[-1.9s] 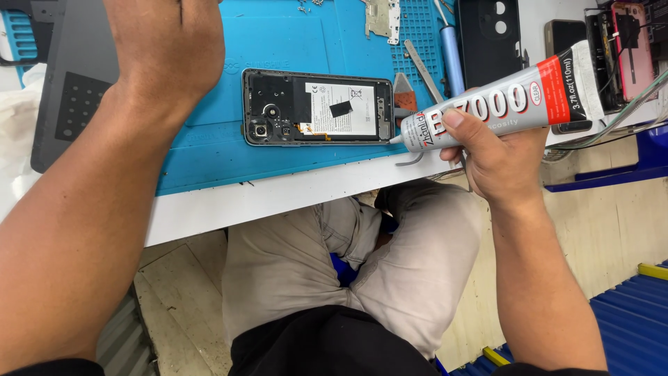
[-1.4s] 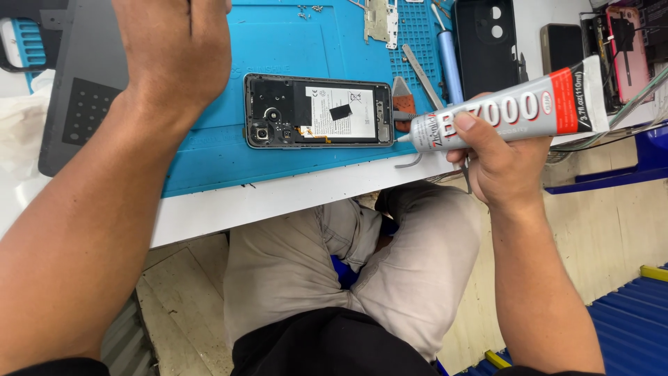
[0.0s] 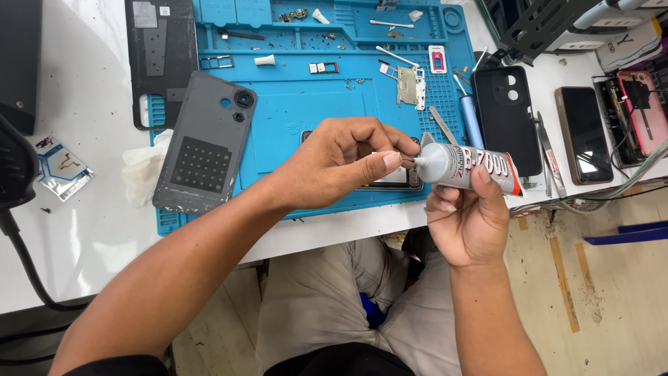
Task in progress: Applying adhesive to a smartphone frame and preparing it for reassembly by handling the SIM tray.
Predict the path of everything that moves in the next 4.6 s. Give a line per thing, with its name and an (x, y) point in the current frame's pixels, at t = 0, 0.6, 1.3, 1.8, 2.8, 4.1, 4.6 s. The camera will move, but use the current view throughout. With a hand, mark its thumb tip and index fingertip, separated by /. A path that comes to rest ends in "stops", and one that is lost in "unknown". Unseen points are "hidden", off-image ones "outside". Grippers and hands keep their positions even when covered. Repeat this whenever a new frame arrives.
B-7000 glue tube: (470, 168) (469, 170) (477, 174) (484, 178) (502, 8) (447, 57) (447, 57)
white glue tube cap: (380, 157) (361, 166) (392, 157) (396, 162) (386, 22) (363, 33) (363, 33)
blue phone back cover with grey inside: (206, 143) (206, 143) (206, 143) (206, 143) (206, 143) (212, 161) (363, 312)
left hand: (393, 159)/(391, 166) (396, 160)/(384, 169) (391, 146)/(383, 154) (399, 164)/(400, 163) (383, 27)/(381, 22) (205, 126)/(169, 135) (310, 245)/(315, 245)
right hand: (478, 170)/(466, 162) (475, 173)/(467, 166) (461, 175)/(464, 165) (462, 177)/(468, 166) (492, 230)/(460, 200) (450, 307)/(428, 283) (382, 371)/(344, 267)

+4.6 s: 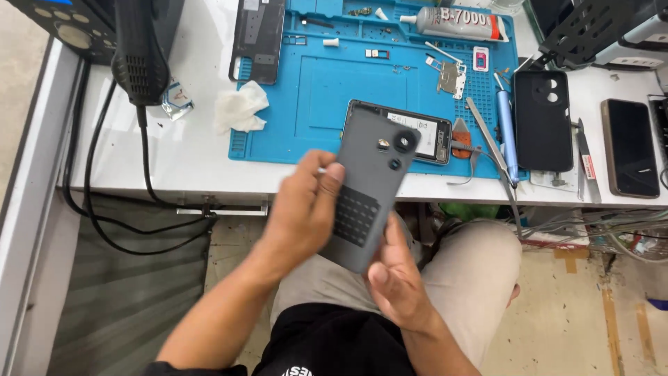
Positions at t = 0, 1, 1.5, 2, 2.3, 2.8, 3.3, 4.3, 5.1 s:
blue phone back cover with grey inside: (367, 190) (366, 249) (365, 269) (425, 232) (432, 193) (474, 231) (539, 252) (537, 206) (464, 134)
left hand: (339, 168)/(342, 176) (385, 308)/(379, 226) (359, 228)/(347, 142) (394, 273)/(376, 174) (448, 307)/(444, 217) (460, 375)/(480, 272) (445, 208)/(420, 136) (430, 141)/(431, 101) (357, 61)/(364, 64)
right hand: (377, 263)/(363, 198) (377, 314)/(357, 324) (389, 281)/(339, 267) (452, 251)/(399, 223) (447, 253)/(421, 213) (508, 264)/(468, 216) (574, 279)/(545, 222) (579, 223)/(538, 176) (464, 176)/(482, 125)

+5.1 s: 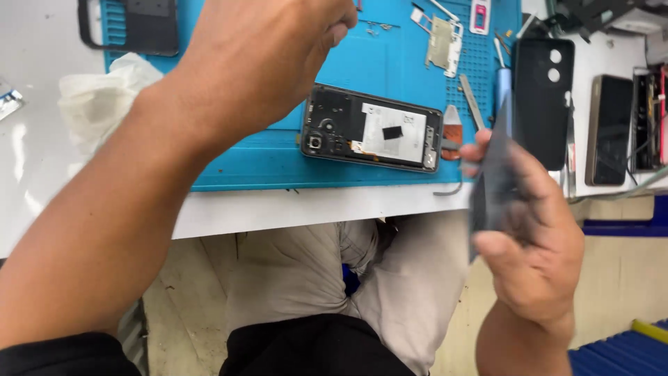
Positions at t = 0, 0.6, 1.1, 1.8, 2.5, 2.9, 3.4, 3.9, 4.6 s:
smartphone body: (372, 129) (344, 133) (343, 134) (344, 141) hidden hidden hidden hidden hidden
blue phone back cover with grey inside: (495, 178) (364, 127) (361, 122) (358, 123) (356, 121) (355, 122) stops
left hand: (322, 24)/(333, 30) (297, 163)/(297, 93) (302, 163)/(305, 88) (305, 163)/(306, 86) (307, 163)/(306, 85) (308, 161)/(311, 79) (305, 145)/(315, 87) (312, 140)/(310, 90) (317, 143)/(315, 85)
right hand: (486, 231)/(506, 149) (367, 167)/(356, 111) (364, 164)/(353, 110) (357, 163)/(345, 110) (355, 161)/(339, 112) (354, 161)/(338, 112) (353, 164)/(338, 116) stops

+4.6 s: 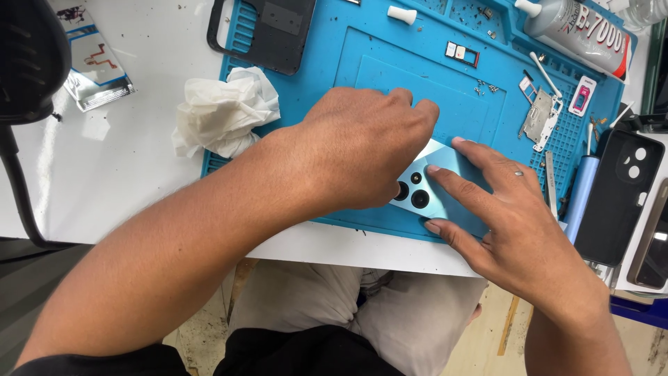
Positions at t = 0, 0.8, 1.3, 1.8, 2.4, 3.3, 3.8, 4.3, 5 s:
smartphone body: hidden hidden hidden hidden hidden (532, 236) (585, 320) (578, 319) (584, 325)
blue phone back cover with grey inside: (445, 188) (446, 184) (445, 191) (457, 190) (453, 189) (531, 232) (586, 318) (579, 317) (585, 323)
grey charging cable: hidden hidden hidden hidden hidden (576, 337) outside outside outside
left hand: (399, 190)/(412, 134) (391, 175)/(398, 168) (405, 187)/(403, 158) (409, 202)/(418, 170) (418, 212)/(437, 142) (522, 217)/(524, 118) (587, 314)/(589, 300) outside/(562, 298) (529, 341)/(501, 345)
right hand: (432, 227)/(430, 175) (429, 224)/(429, 176) (455, 215)/(436, 172) (484, 224)/(489, 177) (480, 229)/(489, 168) (553, 274)/(526, 255) (552, 356)/(555, 313) (556, 355)/(541, 316) (552, 360)/(550, 322)

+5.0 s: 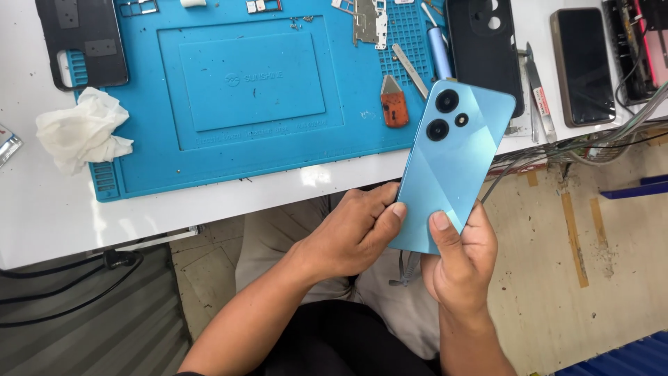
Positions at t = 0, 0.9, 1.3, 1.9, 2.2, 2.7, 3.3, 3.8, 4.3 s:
smartphone body: (452, 169) (443, 177) (444, 177) (430, 170) (430, 172) (433, 177) (433, 169) (431, 182) (431, 197)
blue phone back cover with grey inside: (452, 167) (443, 175) (444, 175) (430, 168) (430, 170) (433, 176) (434, 167) (431, 181) (431, 195)
grey charging cable: (410, 267) (413, 270) (417, 271) (422, 271) (427, 271) (432, 275) (431, 269) (418, 273) (413, 281)
left hand: (401, 204)/(393, 222) (403, 134)/(404, 169) (432, 171)/(432, 153) (427, 174)/(419, 151) (431, 179)/(419, 152) (465, 206)/(429, 149) (463, 195)/(427, 145) (451, 209)/(427, 155) (449, 222)/(430, 162)
right hand: (440, 215)/(440, 186) (433, 223)/(438, 218) (439, 225)/(435, 206) (455, 242)/(442, 251) (459, 240)/(473, 274) (463, 237)/(476, 274) (469, 233)/(484, 264) (463, 221)/(480, 259) (464, 218)/(459, 199)

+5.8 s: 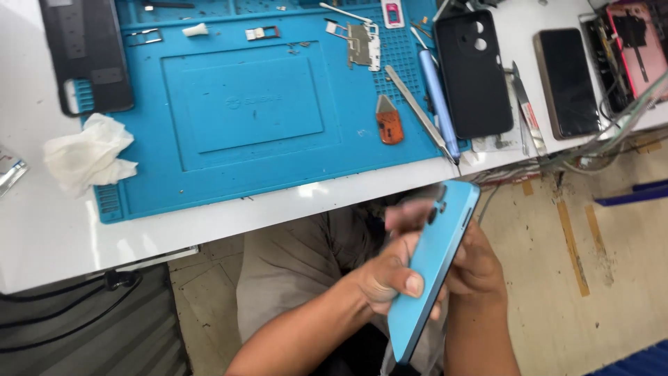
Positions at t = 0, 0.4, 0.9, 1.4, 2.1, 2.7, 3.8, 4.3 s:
smartphone body: (436, 274) (449, 256) (462, 227) (450, 236) (444, 232) (445, 233) (432, 227) (433, 227)
blue phone back cover with grey inside: (428, 269) (446, 254) (452, 228) (440, 236) (433, 233) (435, 233) (423, 227) (422, 226)
SIM tray with cards: (262, 33) (262, 33) (262, 33) (262, 33) (267, 31) hidden (248, 34) (250, 29)
grey charging cable: (388, 366) (386, 350) (412, 325) (410, 329) (409, 322) (416, 313) (407, 306) (403, 315)
left hand: (422, 289)/(460, 259) (425, 265)/(446, 289) (374, 229)/(379, 229) (261, 53)/(267, 24) (261, 52)/(263, 28) (285, 35)/(272, 19) (242, 48)/(249, 15) (261, 42)/(240, 34)
right hand: (457, 249)/(416, 209) (475, 239)/(459, 235) (469, 238)/(463, 214) (458, 245)/(458, 216) (451, 239)/(447, 216) (453, 237)/(449, 217) (441, 230)/(435, 211) (441, 230)/(435, 206)

